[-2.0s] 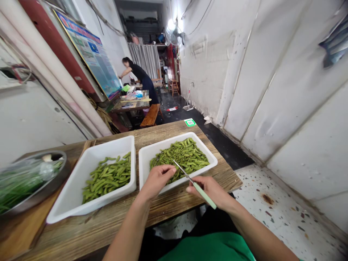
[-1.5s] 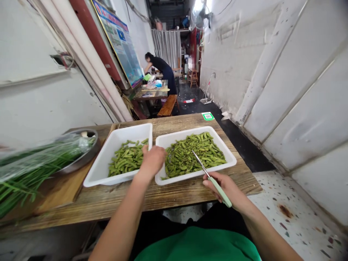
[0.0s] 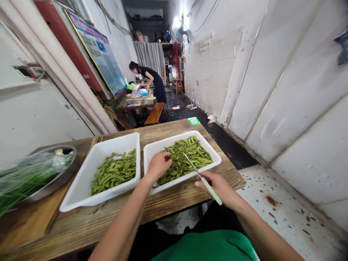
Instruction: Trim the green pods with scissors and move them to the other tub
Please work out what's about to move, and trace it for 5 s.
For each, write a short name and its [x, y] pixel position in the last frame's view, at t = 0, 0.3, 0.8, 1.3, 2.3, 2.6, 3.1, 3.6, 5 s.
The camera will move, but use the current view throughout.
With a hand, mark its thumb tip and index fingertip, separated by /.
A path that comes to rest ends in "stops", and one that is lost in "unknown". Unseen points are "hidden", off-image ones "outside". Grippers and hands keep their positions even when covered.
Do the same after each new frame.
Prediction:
green pod: [168, 159] [175, 160] [182, 160] [181, 164] [176, 159] [180, 161] hidden hidden hidden
left hand: [173, 159]/[174, 158] [179, 158]/[180, 158] [183, 159]/[187, 161] [185, 164]/[183, 168] [181, 157]/[178, 160] [183, 160]/[179, 164] [162, 155]/[165, 152] [157, 163]/[161, 167] [186, 164]/[184, 163]
right hand: [196, 184]/[197, 182] [195, 184]/[197, 182] [194, 180]/[194, 183] [191, 182]/[197, 187] [190, 176]/[192, 187] [187, 177]/[191, 186] [196, 175]/[192, 183] [192, 181]/[193, 186] [190, 181]/[197, 188]

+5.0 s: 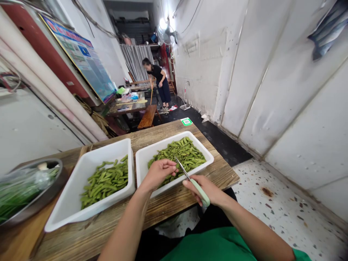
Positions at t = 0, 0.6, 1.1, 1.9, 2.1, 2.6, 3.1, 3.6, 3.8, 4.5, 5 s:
green pod: [176, 167] [177, 168] [170, 161] [174, 166] hidden hidden hidden hidden hidden hidden hidden
green pod: hidden hidden hidden hidden hidden hidden [156, 163] [170, 165] [171, 167] [162, 163] [171, 166]
left hand: [178, 168]/[177, 167] [180, 170]/[179, 170] [173, 158]/[168, 159] [171, 162]/[166, 165] [121, 167]/[116, 162] [161, 158]/[159, 157] [160, 165]/[161, 163] [174, 166]/[173, 164] [175, 168]/[174, 166] [163, 156]/[162, 161] [173, 163]/[172, 169]
right hand: [183, 185]/[191, 190] [182, 186]/[189, 188] [184, 182]/[189, 189] [183, 183]/[191, 188] [184, 185]/[189, 187] [184, 189]/[188, 190] [185, 185]/[189, 186] [185, 181]/[191, 190] [185, 182]/[193, 190] [186, 184]/[187, 187] [182, 187]/[184, 188]

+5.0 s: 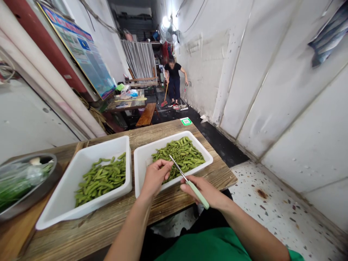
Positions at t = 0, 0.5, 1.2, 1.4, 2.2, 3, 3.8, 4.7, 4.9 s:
green pod: hidden hidden hidden [167, 165] [171, 169] [175, 167] hidden hidden hidden
left hand: [173, 162]/[171, 168] [129, 162]/[128, 159] [159, 162]/[156, 168] [169, 164]/[170, 164] [173, 168]/[173, 166] [178, 166]/[174, 165] [149, 166]/[152, 165] [171, 165]/[169, 171] [173, 168]/[170, 177]

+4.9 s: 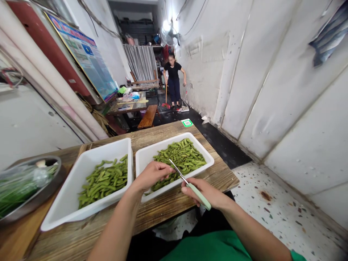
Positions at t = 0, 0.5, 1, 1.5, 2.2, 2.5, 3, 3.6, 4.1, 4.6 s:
green pod: [172, 171] [165, 160] [176, 167] hidden hidden hidden hidden hidden hidden hidden
left hand: [174, 170]/[171, 179] [169, 159]/[168, 160] [177, 164]/[173, 167] [136, 168]/[135, 163] [175, 166]/[177, 167] [175, 168]/[173, 178] [172, 170]/[173, 173] [172, 163]/[169, 166] [139, 167]/[137, 164] [159, 179]/[157, 183]
right hand: [182, 189]/[185, 193] [185, 181]/[185, 190] [183, 180]/[183, 189] [187, 183]/[187, 186] [186, 188]/[187, 190] [185, 192]/[187, 193] [184, 188]/[187, 193] [184, 183]/[186, 192] [184, 187]/[185, 191] [185, 190]/[185, 193]

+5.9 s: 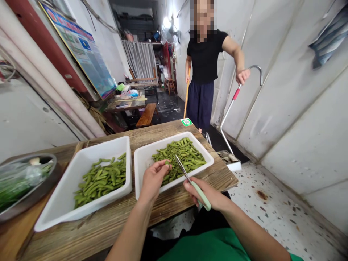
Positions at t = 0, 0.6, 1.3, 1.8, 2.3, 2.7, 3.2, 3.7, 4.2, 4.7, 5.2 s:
green pod: [167, 165] [172, 170] hidden hidden hidden hidden hidden hidden hidden hidden hidden
green pod: hidden hidden hidden hidden [160, 161] [166, 167] [166, 168] [172, 170] [172, 171] [169, 167] [173, 171]
left hand: [171, 165]/[170, 162] [176, 169]/[176, 169] unknown
right hand: [184, 186]/[186, 191] [183, 190]/[186, 190] [191, 184]/[194, 185] [189, 189]/[191, 189] [181, 191]/[185, 190] [181, 189]/[185, 191] [181, 187]/[187, 194] [180, 189]/[184, 193] [180, 189]/[184, 194] [182, 185]/[185, 193] [179, 188]/[185, 196]

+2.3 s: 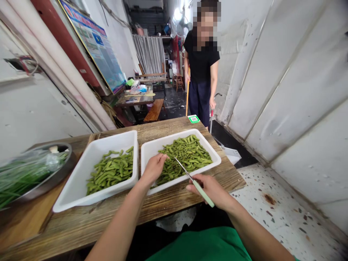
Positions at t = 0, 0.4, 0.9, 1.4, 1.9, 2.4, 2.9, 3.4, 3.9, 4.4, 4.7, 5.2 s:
green pod: [166, 157] [172, 162] [172, 164] [178, 166] [177, 167] [174, 163] [178, 168] hidden hidden hidden hidden hidden
left hand: [168, 155]/[169, 161] [175, 161]/[174, 162] [175, 161]/[173, 162] [180, 163]/[179, 166] [180, 165]/[179, 166] [176, 162]/[174, 161] [181, 165]/[178, 166] [141, 169]/[143, 163] [173, 167]/[174, 167] [176, 167]/[176, 165] [176, 168]/[176, 166] [174, 167]/[174, 163]
right hand: [186, 188]/[190, 187] [186, 186]/[189, 188] [186, 185]/[192, 191] [185, 186]/[188, 190] [185, 186]/[189, 191] [187, 182]/[189, 190] [184, 185]/[189, 193] [189, 185]/[187, 186] [187, 185]/[187, 189] [184, 186]/[190, 194] stops

